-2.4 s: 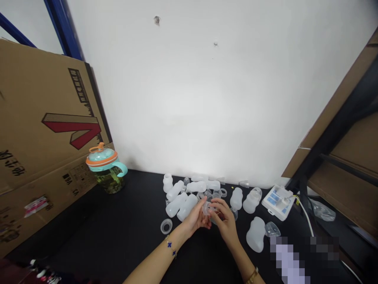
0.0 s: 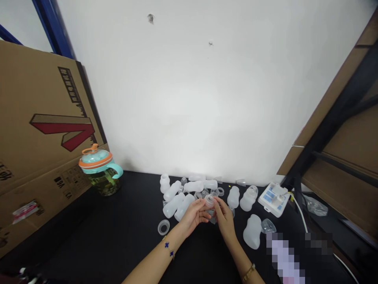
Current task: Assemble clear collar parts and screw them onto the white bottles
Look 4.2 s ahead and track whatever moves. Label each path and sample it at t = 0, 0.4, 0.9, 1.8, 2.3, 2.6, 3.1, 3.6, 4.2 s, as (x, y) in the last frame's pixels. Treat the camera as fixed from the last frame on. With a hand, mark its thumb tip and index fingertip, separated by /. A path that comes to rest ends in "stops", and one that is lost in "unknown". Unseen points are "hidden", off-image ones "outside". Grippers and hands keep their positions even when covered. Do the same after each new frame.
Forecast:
clear collar with nipple: (210, 201) (211, 200) (213, 198) (212, 199) (212, 199) (212, 200) (217, 197) (221, 195) (223, 197)
white bottle: (184, 207) (184, 207) (185, 209) (188, 213) (192, 214) (196, 213) (200, 207) (198, 197) (198, 197)
left hand: (206, 199)/(208, 203) (208, 200)/(208, 204) (193, 195)/(196, 187) (183, 205)/(197, 205) (185, 208)/(199, 202) (186, 212)/(201, 201) (198, 215)/(205, 201) (201, 196)/(201, 189) (197, 191)/(202, 194)
right hand: (215, 201)/(211, 198) (209, 204)/(212, 195) (211, 202)/(215, 196) (210, 203)/(214, 196) (210, 203)/(214, 196) (210, 203)/(214, 195) (214, 201)/(219, 194) (221, 197)/(217, 199) (229, 193)/(217, 201)

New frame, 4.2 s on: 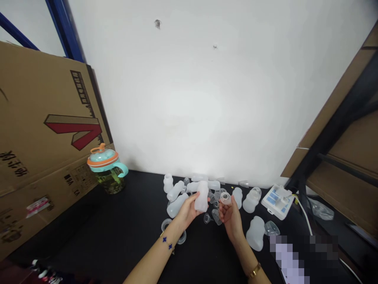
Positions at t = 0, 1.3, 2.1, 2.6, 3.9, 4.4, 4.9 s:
white bottle: (201, 197) (204, 200) (205, 202) (204, 200) (208, 205) stops
left hand: (200, 192)/(205, 194) (203, 195)/(207, 196) (202, 193)/(210, 199) (204, 197)/(207, 195) (213, 210)/(211, 200) stops
right hand: (232, 194)/(220, 201) (233, 195)/(221, 198) (233, 195)/(224, 197) (233, 195)/(225, 198) (221, 200)/(220, 196) stops

